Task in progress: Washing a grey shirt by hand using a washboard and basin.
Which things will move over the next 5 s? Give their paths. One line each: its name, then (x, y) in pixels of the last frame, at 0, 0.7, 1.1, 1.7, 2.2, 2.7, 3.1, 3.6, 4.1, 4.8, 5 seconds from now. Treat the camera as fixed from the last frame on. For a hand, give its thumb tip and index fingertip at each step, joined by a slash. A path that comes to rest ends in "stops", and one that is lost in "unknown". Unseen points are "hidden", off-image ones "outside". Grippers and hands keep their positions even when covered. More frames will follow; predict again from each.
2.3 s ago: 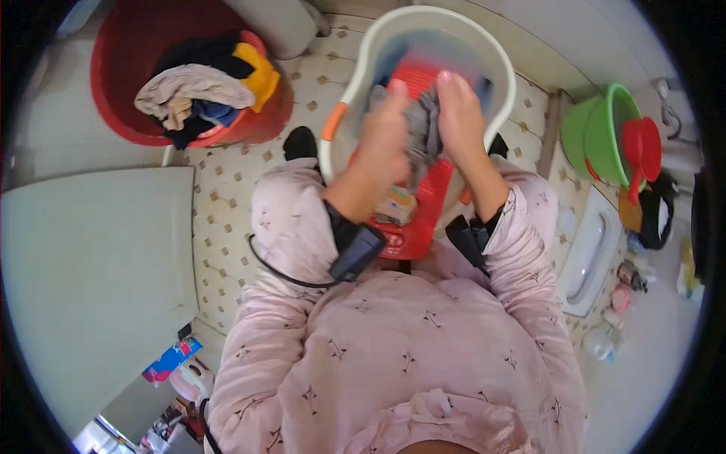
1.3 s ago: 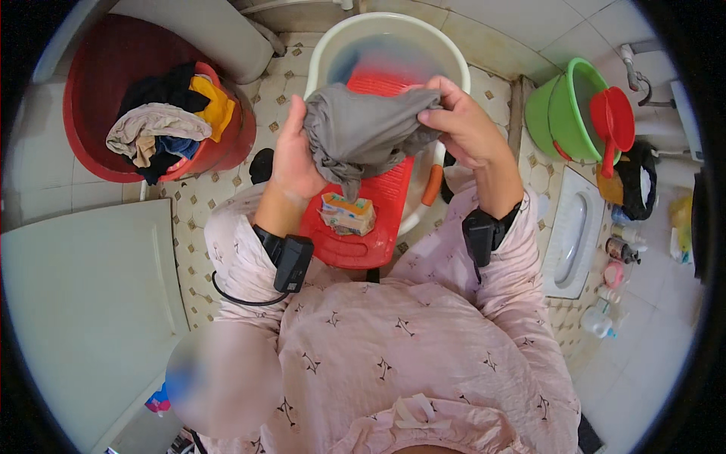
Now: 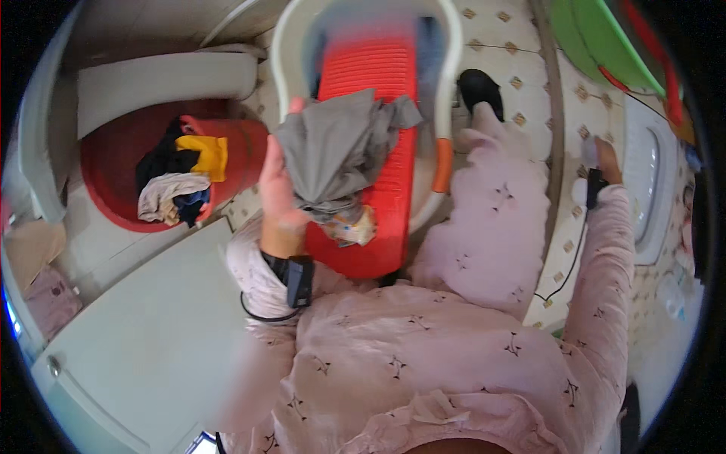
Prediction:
grey shirt: (338, 148) (330, 155) (332, 154) (314, 195) (266, 236) (249, 223) (257, 222) (259, 199) (292, 168) (311, 163) (307, 183)
left hand: (271, 134)/(299, 104) (264, 153)/(303, 129) (281, 164)/(301, 138) (262, 170)/(300, 157) (229, 188)/(249, 188) (207, 188)/(217, 187) (205, 193)/(212, 199) (221, 164)/(239, 156) (249, 150)/(266, 150) (249, 147)/(269, 148) (257, 148)/(279, 146)
right hand: (587, 137)/(590, 137) (577, 131)/(581, 138) (586, 136)/(590, 143) (351, 207)/(354, 213) (285, 244)/(267, 232) (307, 229)/(286, 217) (303, 184)/(307, 158) (265, 187)/(257, 179) (262, 191)/(265, 184) (273, 188)/(271, 184) (273, 133)/(285, 124)

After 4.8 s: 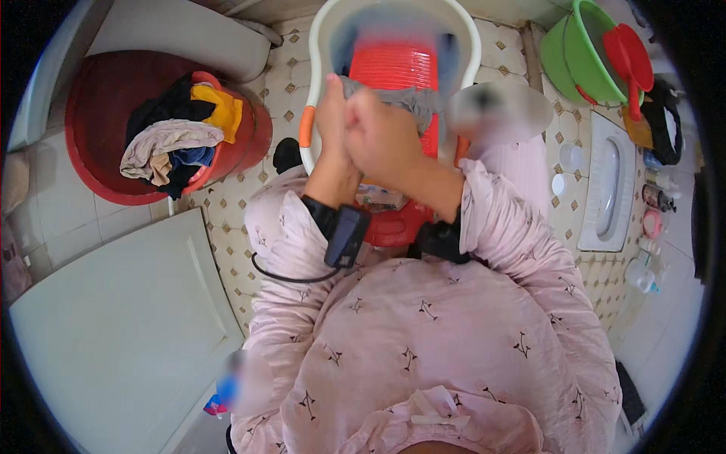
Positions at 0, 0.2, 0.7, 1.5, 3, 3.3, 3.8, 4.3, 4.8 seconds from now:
grey shirt: (397, 107) (383, 127) (378, 132) (388, 107) (390, 152) (385, 151) (396, 157) (384, 138) (392, 145)
left hand: (328, 83)/(349, 89) (343, 83)/(367, 86) (337, 78)/(372, 80) (336, 98)/(359, 96) (348, 104)/(361, 100) (340, 93)/(360, 93) (347, 93)/(363, 99) (338, 92)/(366, 94) (306, 90)/(344, 85)
right hand: (356, 120)/(356, 114) (368, 72)/(377, 70) (368, 69)/(375, 72) (332, 133)/(352, 133) (379, 69)/(388, 91) (359, 113)/(367, 100) (364, 95)/(381, 95) (380, 77)/(388, 81) (375, 111)/(369, 92)

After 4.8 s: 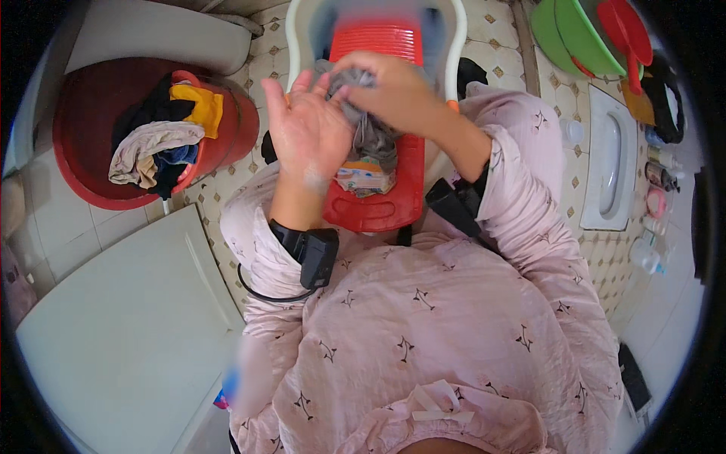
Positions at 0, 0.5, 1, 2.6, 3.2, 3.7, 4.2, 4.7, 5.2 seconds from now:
grey shirt: (369, 127) (370, 92) (348, 102) (394, 44) outside outside (386, 89) (386, 20) (326, 65)
left hand: (271, 80)/(312, 69) (340, 92)/(352, 78) (334, 85)/(345, 85) (375, 62)/(379, 60) (301, 15)/(291, 12) (271, 36)/(264, 19) (359, 155)/(365, 144) (266, 75)/(270, 62) (257, 44)/(292, 31)
right hand: (347, 93)/(340, 74) (323, 131)/(332, 124) (348, 91)/(359, 98) (422, 4)/(433, 8) unknown

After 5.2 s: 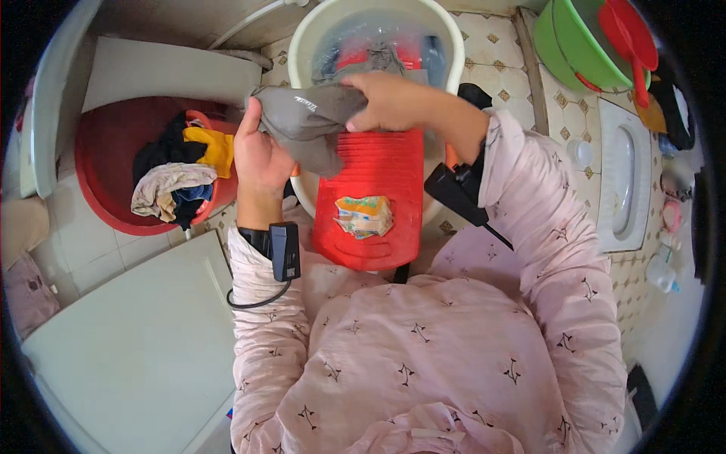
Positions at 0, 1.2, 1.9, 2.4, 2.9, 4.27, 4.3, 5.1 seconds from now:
grey shirt: (318, 116) (365, 106) (320, 124) (353, 107) (348, 114) (322, 90) stops
left hand: (251, 100)/(282, 85) (290, 80)/(310, 77) (266, 80)/(299, 75) (323, 129)/(346, 122) (325, 104)/(331, 97) (246, 93)/(258, 83) (246, 92)/(257, 82) (258, 85)/(270, 73)
right hand: (354, 119)/(351, 88) (307, 118)/(321, 118) (311, 115)/(320, 83) (298, 149)/(315, 142) (349, 73)/(354, 77) (379, 55)/(368, 35) (369, 65)/(361, 46) (339, 66)/(336, 51)

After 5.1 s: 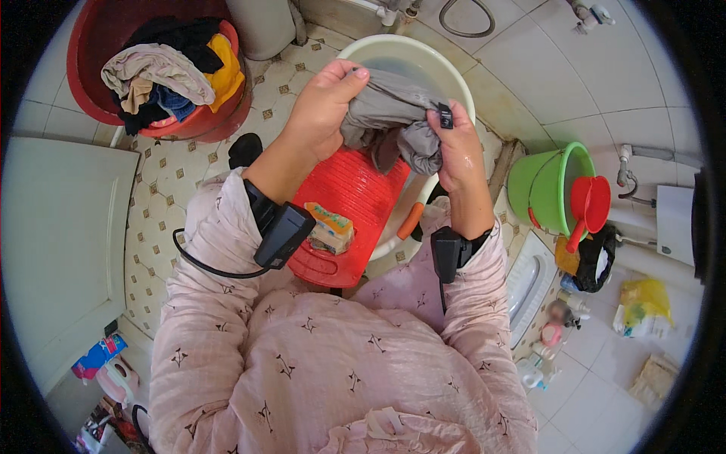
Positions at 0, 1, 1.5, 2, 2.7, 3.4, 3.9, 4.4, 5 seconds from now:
grey shirt: (391, 116) (386, 140) (392, 124) (405, 126) (403, 149) (376, 142) (383, 145) (411, 138) (371, 174)
left hand: (360, 69)/(369, 67) (382, 109)/(399, 119) (373, 91)/(375, 82) (361, 64)/(363, 66) (368, 150)/(375, 134) (372, 91)/(385, 99) (378, 92)/(400, 107) (364, 87)/(377, 111) (368, 103)/(380, 113)
right hand: (424, 111)/(425, 98) (403, 100)/(405, 106) (433, 126)/(436, 112) (474, 102)/(466, 92) (440, 164)/(447, 151) (387, 95)/(394, 102) (419, 93)/(416, 99) (369, 120)/(379, 115) (381, 115)/(391, 109)

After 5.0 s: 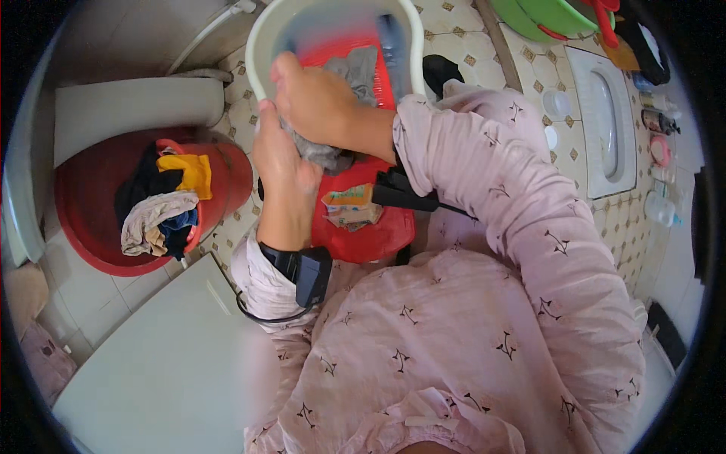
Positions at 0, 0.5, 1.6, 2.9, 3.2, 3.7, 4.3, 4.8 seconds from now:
grey shirt: (327, 145) (310, 127) (335, 85) (275, 116) (236, 121) (222, 151) (298, 118) (285, 147)
left hand: (261, 104)/(285, 93) (278, 118)/(287, 98) (238, 105)/(269, 87) (207, 120)/(239, 99) (158, 148)/(179, 112) (151, 193)/(159, 145) (253, 104)/(251, 98) (227, 113)/(234, 100)
right hand: (275, 103)/(281, 87) (267, 105)/(265, 66) (248, 123)/(260, 112) (250, 125)/(275, 72) (327, 140)/(326, 94) (354, 82)/(358, 76) (269, 62)/(248, 47) (271, 130)/(261, 93)

